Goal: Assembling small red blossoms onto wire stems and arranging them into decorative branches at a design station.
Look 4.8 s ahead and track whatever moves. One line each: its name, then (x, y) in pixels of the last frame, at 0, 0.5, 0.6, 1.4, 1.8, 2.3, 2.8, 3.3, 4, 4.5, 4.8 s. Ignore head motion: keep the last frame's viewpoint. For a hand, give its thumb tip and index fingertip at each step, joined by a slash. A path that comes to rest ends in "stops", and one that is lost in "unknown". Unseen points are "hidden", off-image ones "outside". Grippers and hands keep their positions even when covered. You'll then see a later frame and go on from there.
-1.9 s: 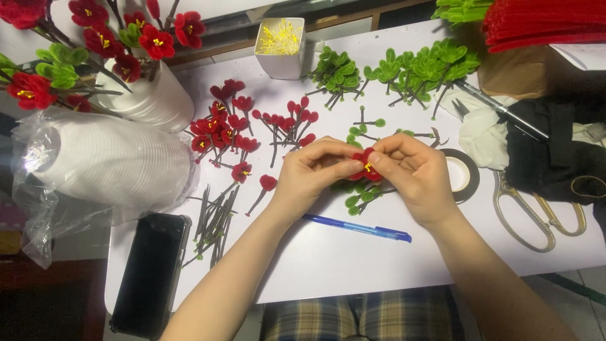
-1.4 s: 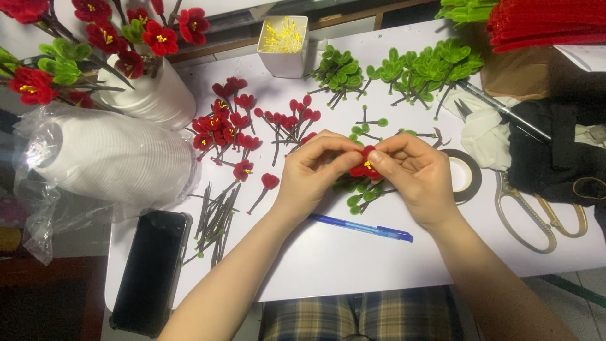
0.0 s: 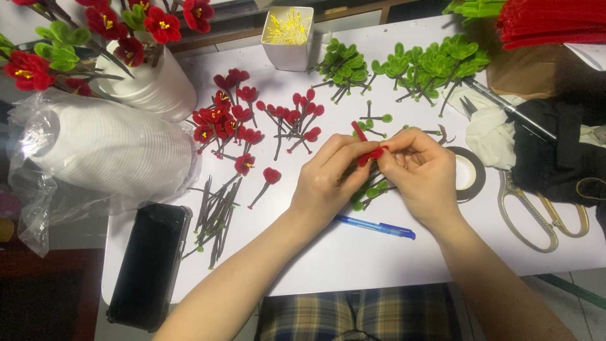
red chenille blossom with yellow stamens: (370, 154) (354, 139) (354, 143) (352, 136) (358, 143) (356, 140) (357, 154) (357, 148) (361, 149) (363, 151) (364, 146)
left hand: (371, 159)/(375, 145) (359, 147)/(356, 135) (356, 146)/(356, 142) (352, 137)/(352, 132) (357, 146)/(355, 145) (358, 142)/(354, 135) (364, 156)/(361, 150) (357, 150)/(355, 144) (363, 154)/(358, 146) (364, 156)/(363, 148) (352, 142)/(359, 132)
right hand: (376, 153)/(381, 148) (363, 148)/(367, 134) (362, 149)/(365, 139) (352, 154)/(365, 139) (354, 149)/(363, 148) (369, 145)/(373, 140) (367, 149)/(373, 152) (386, 130)/(377, 130) (367, 144)/(371, 150) (372, 143)/(376, 154) (377, 140)/(376, 151)

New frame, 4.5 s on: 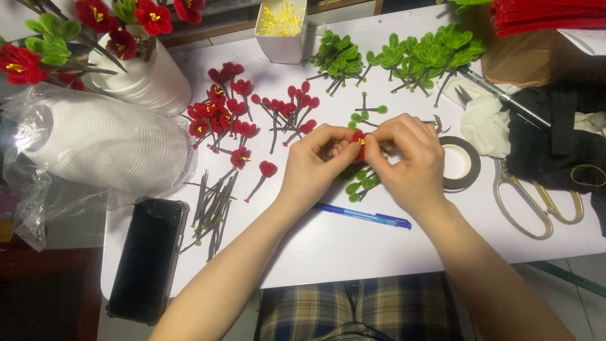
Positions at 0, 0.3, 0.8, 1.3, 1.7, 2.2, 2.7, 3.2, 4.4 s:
left hand: (360, 148)/(358, 140) (347, 134)/(354, 124) (359, 144)/(357, 137) (353, 141)/(352, 130) (358, 144)/(359, 135) (361, 148)/(363, 136) (357, 147)/(356, 135) (358, 141)/(349, 140) (364, 152)/(361, 144)
right hand: (368, 134)/(371, 146) (372, 131)/(371, 143) (380, 129)/(372, 127) (376, 144)/(360, 138) (363, 139)/(367, 134) (369, 135)/(369, 139) (363, 139)/(367, 145) (363, 146)/(369, 149) (372, 138)/(373, 147)

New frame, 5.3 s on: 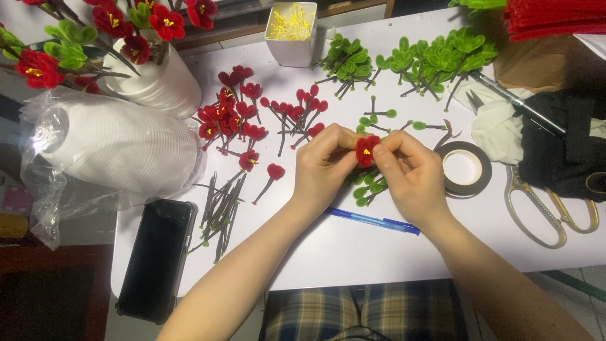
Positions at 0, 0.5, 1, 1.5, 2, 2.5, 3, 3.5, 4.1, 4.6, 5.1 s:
left hand: (370, 148)/(361, 150) (369, 147)/(360, 146) (370, 148)/(362, 147) (366, 146)/(361, 140) (369, 146)/(373, 134) (370, 149)/(371, 140) (366, 152)/(364, 143) (350, 141)/(364, 121) (380, 159)/(381, 134) (374, 155)/(379, 144) (372, 150)/(370, 133)
right hand: (378, 147)/(375, 162) (365, 155)/(377, 130) (361, 151)/(370, 129) (361, 149)/(372, 143) (378, 144)/(385, 149) (380, 143)/(383, 139) (370, 148)/(371, 145) (381, 138)/(385, 133) (383, 141)/(389, 145) (384, 141)/(389, 144) (382, 137)/(379, 133)

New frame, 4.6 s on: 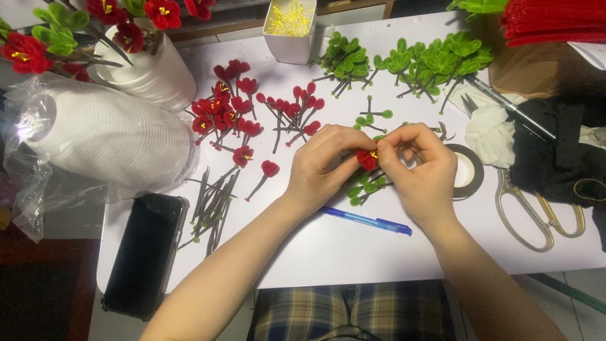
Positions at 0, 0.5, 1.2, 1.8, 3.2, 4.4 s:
red chenille blossom with yellow stamens: (369, 158) (364, 149) (354, 141) (356, 144) (354, 140) (368, 155)
left hand: (370, 156)/(375, 145) (368, 150)/(367, 134) (358, 145)/(359, 131) (359, 148)/(361, 136) (355, 139)/(344, 141) (371, 155)/(359, 157)
right hand: (380, 142)/(385, 145) (378, 138)/(376, 134) (359, 148)/(370, 140) (364, 147)/(370, 145) (353, 155)/(370, 144) (377, 141)/(376, 136)

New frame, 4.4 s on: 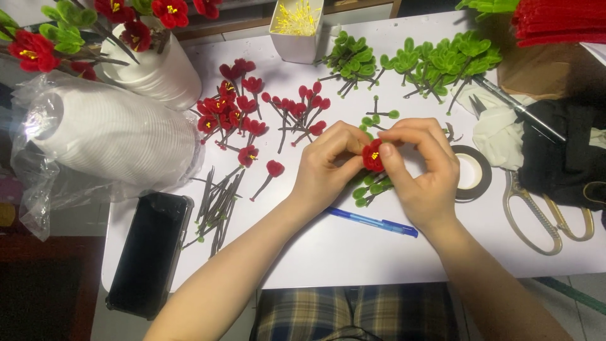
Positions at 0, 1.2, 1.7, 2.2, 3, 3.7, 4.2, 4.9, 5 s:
red chenille blossom with yellow stamens: (374, 155) (375, 163) (373, 169) (374, 170) (377, 167) (380, 167) (373, 147) (362, 137) (353, 130)
left hand: (377, 155)/(365, 158) (375, 167)/(376, 162) (377, 167)/(369, 172) (375, 169)/(375, 171) (376, 167)/(372, 171) (375, 171)/(372, 175) (371, 155)/(368, 151) (364, 139)/(357, 139) (361, 138)/(356, 134)
right hand: (384, 142)/(383, 136) (383, 161)/(387, 158) (389, 151)/(403, 169) (371, 157)/(377, 162) (373, 157)/(373, 156) (385, 153)/(400, 168) (387, 126)/(377, 136) (382, 117)/(369, 120) (385, 122)/(369, 116)

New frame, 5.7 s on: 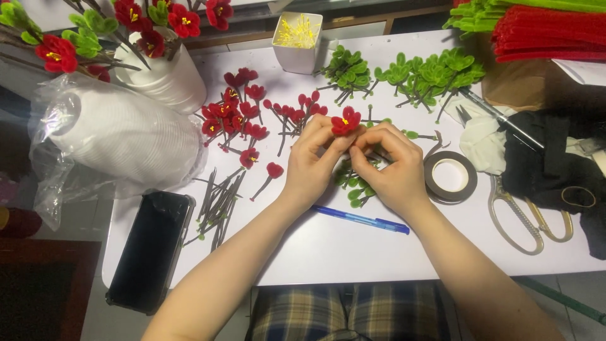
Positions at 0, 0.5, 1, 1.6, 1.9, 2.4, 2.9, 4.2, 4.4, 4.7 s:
red chenille blossom with yellow stamens: (346, 121) (351, 127) (355, 132) (352, 130) (356, 135) (360, 142) (362, 139) (361, 139) (357, 143) (356, 135)
left hand: (351, 137)/(356, 137) (348, 135)/(349, 129) (351, 138)/(351, 136) (350, 139)/(353, 133) (355, 142)/(357, 135) (360, 144)/(365, 134) (356, 143)/(363, 138) (361, 145)/(364, 125) (360, 148)/(362, 132) (354, 142)/(356, 132)
right hand: (351, 146)/(356, 148) (355, 145)/(368, 129) (359, 136)/(361, 142) (353, 141)/(370, 140) (369, 143)/(376, 137) (367, 136)/(374, 141) (384, 132)/(374, 120) (371, 133)/(369, 123) (368, 135)/(369, 125) (366, 130)/(379, 110)

